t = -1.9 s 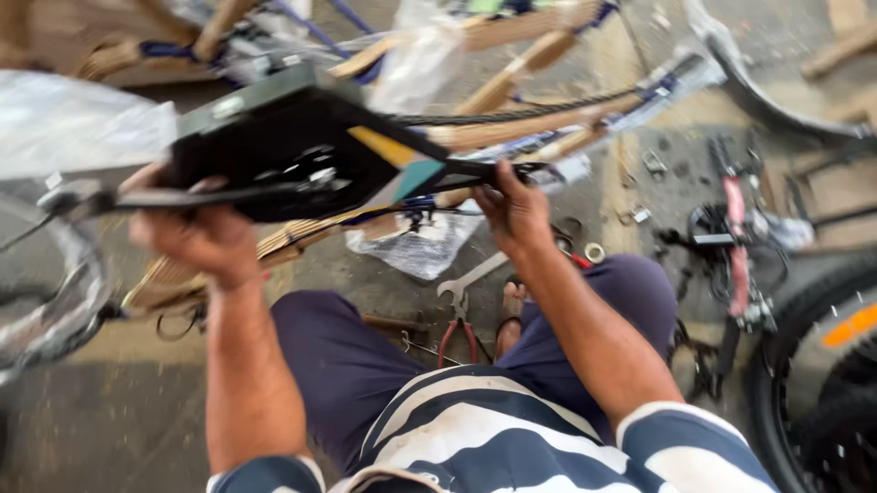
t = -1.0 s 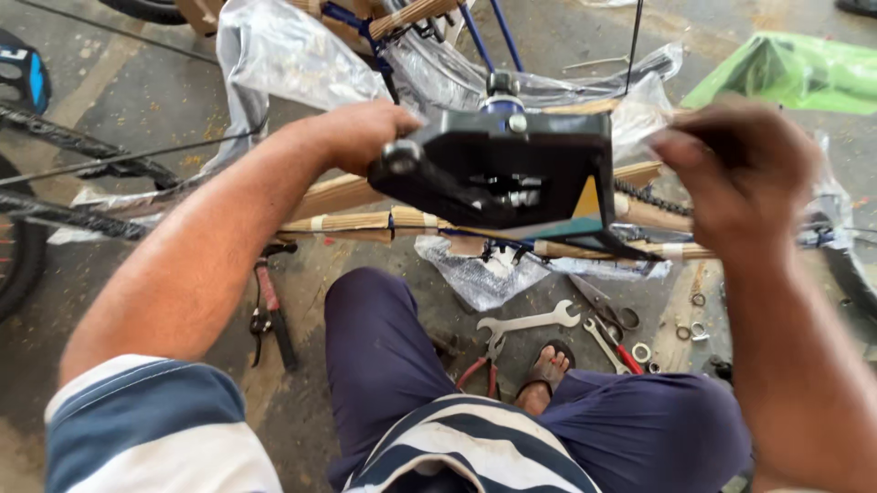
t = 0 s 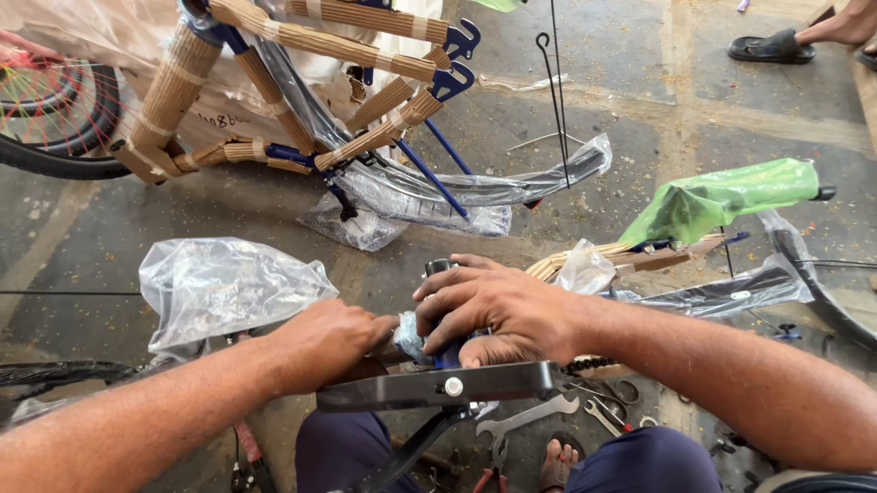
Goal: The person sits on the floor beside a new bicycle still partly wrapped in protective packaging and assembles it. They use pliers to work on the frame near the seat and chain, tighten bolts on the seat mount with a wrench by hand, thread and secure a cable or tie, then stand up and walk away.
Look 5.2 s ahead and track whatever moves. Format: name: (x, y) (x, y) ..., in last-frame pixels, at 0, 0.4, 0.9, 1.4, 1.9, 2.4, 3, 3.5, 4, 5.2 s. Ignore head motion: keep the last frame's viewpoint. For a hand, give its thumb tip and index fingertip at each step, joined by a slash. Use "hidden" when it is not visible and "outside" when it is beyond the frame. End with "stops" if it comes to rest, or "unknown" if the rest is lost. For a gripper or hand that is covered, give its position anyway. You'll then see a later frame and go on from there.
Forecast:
blue bicycle frame with black chain guard: (459, 377) (443, 372) (352, 363) (349, 354) (388, 291) (403, 264) (383, 262) (379, 263) (372, 281) (372, 281)
left hand: (377, 364)/(378, 335) (375, 346)/(378, 331) (314, 341)/(311, 329) (315, 366)/(324, 333) (334, 338)/(341, 317) (325, 397)/(327, 352) (310, 389)/(308, 339) (315, 405)/(289, 347) (393, 451)/(387, 444) (594, 390)/(589, 370)
right hand: (465, 379)/(433, 354) (439, 371)/(425, 350) (405, 378)/(413, 357) (401, 360)/(430, 342) (436, 329)/(433, 282) (676, 345)/(674, 331) (660, 336)/(658, 324) (660, 346)/(655, 334) outside outside/(677, 484)

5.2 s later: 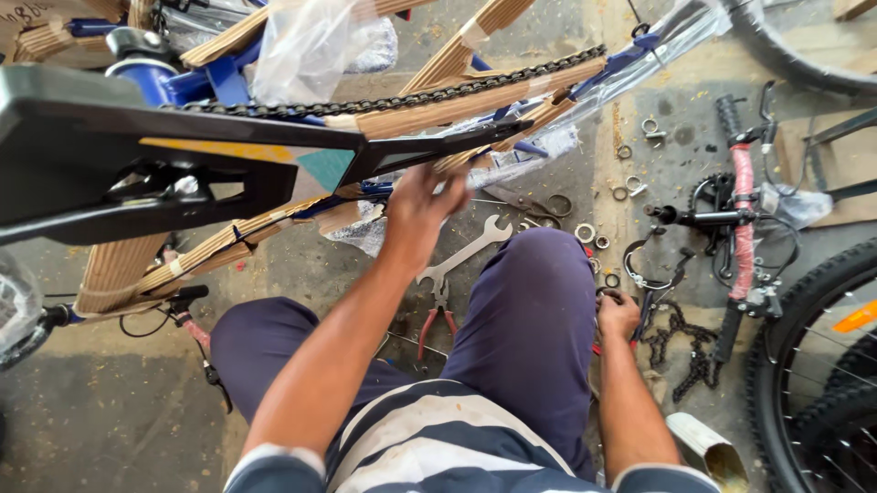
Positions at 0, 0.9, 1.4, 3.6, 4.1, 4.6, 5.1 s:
blue bicycle frame with black chain guard: (233, 164) (295, 145) (299, 143) hidden hidden (263, 180) (263, 180)
left hand: (459, 183)/(457, 166) (492, 132)/(484, 123) (494, 135)/(485, 124) unknown
right hand: (602, 281)/(603, 273) (513, 132)/(535, 124) (515, 129)/(521, 120) unknown

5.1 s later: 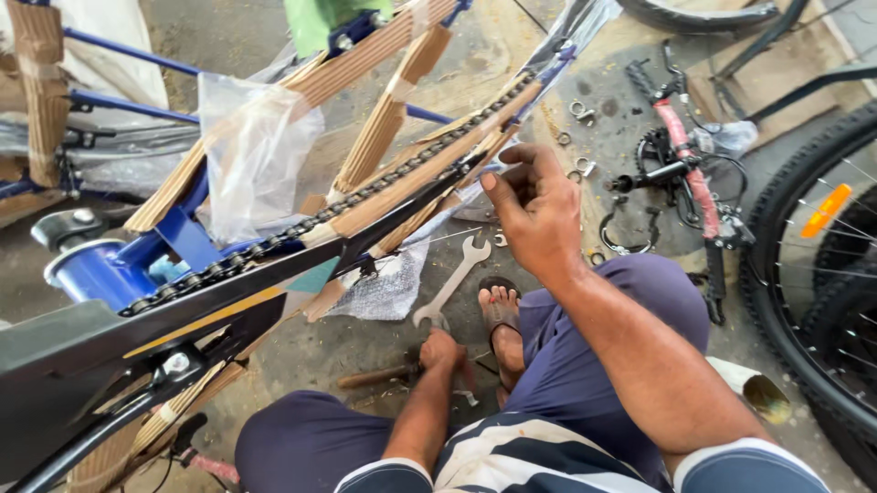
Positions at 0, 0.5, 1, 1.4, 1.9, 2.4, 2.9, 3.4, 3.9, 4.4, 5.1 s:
blue bicycle frame with black chain guard: (233, 301) (233, 301) (233, 288) (243, 272) (242, 272) (243, 272) (245, 265) stops
red-handled pliers: (459, 367) (481, 341) (550, 270) (519, 243) (507, 253) (512, 244) (500, 255) (502, 247) stops
left hand: (467, 345)/(437, 331) (470, 300)/(459, 272) (452, 182)/(432, 159) (455, 161)/(447, 145) (458, 161)/(450, 148) (457, 166)/(445, 147) (459, 164)/(450, 150) (462, 164)/(453, 148) (458, 167)/(450, 149) stops
right hand: (488, 179)/(504, 161) (486, 329)/(499, 277) (548, 286)/(561, 262) (535, 255)/(545, 212) (523, 270)/(527, 238) (544, 257)/(547, 209) (511, 273)/(520, 234) (517, 261)/(537, 255) (526, 267)/(535, 213) (525, 270)/(536, 220) (531, 265)/(543, 214)

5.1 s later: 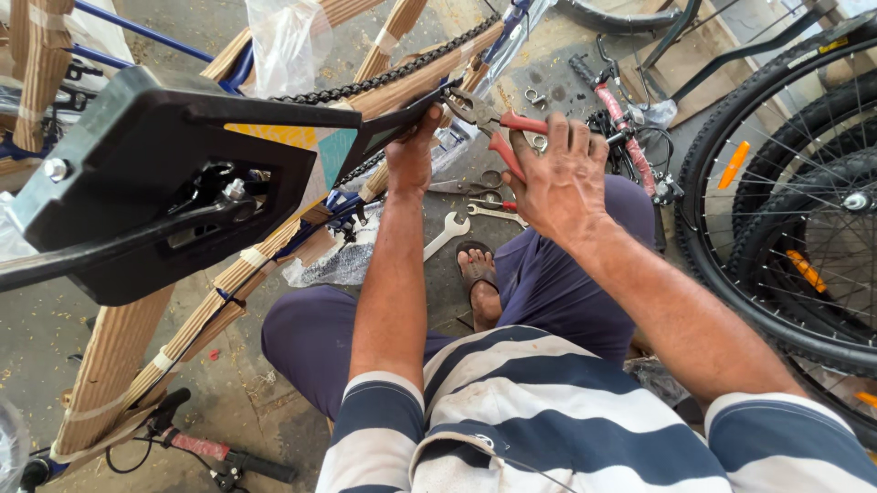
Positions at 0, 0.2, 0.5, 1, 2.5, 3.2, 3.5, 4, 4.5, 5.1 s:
right hand: (507, 183)/(515, 136) (496, 181)/(504, 164) (501, 183)/(511, 136) (500, 184)/(511, 141) (500, 177)/(515, 147) (495, 166)/(511, 153) (494, 164)/(504, 154) (497, 167)/(509, 148) (492, 170)/(509, 145) (490, 172)/(499, 183)

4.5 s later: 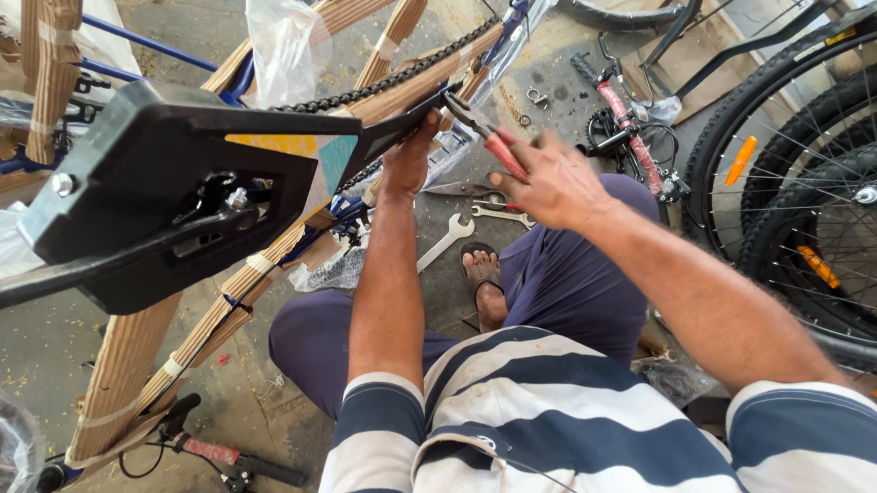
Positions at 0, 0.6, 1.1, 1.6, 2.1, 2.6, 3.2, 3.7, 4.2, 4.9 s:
blue bicycle frame with black chain guard: (263, 170) (260, 173) (261, 173) (265, 172) (265, 170) (261, 174) (259, 174) (258, 174) (257, 174) (231, 235)
red-handled pliers: (491, 138) (491, 144) (492, 143) (490, 142) (488, 140) (486, 138) (490, 137) (488, 134) (491, 134) (464, 268)
left hand: (434, 114)/(431, 100) (433, 115)/(430, 99) (434, 116)/(430, 98) (434, 116)/(430, 99) (433, 116)/(430, 101) (433, 117)/(430, 101) (433, 118)/(430, 104) (435, 118)/(433, 105) (434, 117)/(432, 103) (416, 183)/(408, 169)
right hand: (494, 172)/(511, 147) (493, 174)/(502, 185) (492, 179)/(508, 180) (491, 176)/(504, 177) (490, 180)/(512, 184) (491, 183)/(505, 152) (491, 188)/(504, 183) (498, 175)/(508, 129) (492, 187)/(494, 182) (470, 294)/(478, 270)

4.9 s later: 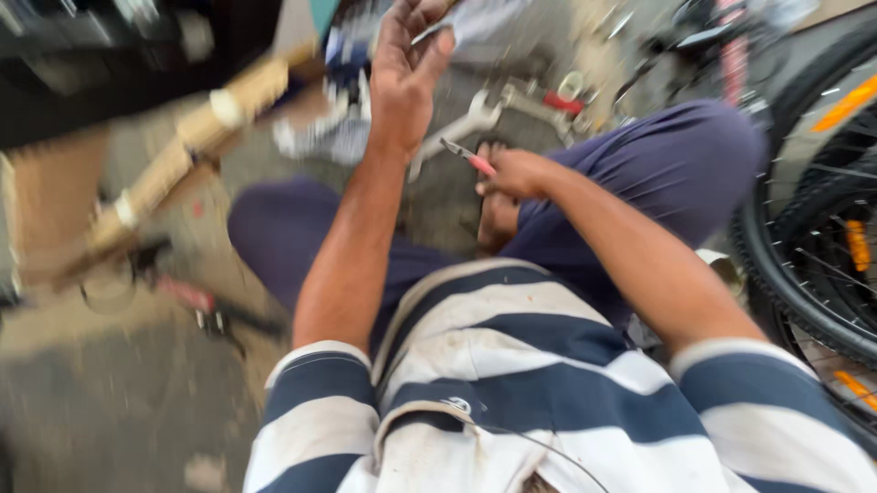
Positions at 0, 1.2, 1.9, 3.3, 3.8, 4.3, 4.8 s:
blue bicycle frame with black chain guard: (192, 62) (192, 62) outside outside outside outside outside
red-handled pliers: (476, 162) (445, 145) stops
left hand: (442, 38)/(435, 13) (316, 238)/(297, 230) outside outside outside outside outside
right hand: (475, 193)/(490, 167) (413, 236)/(408, 234) outside outside outside outside outside

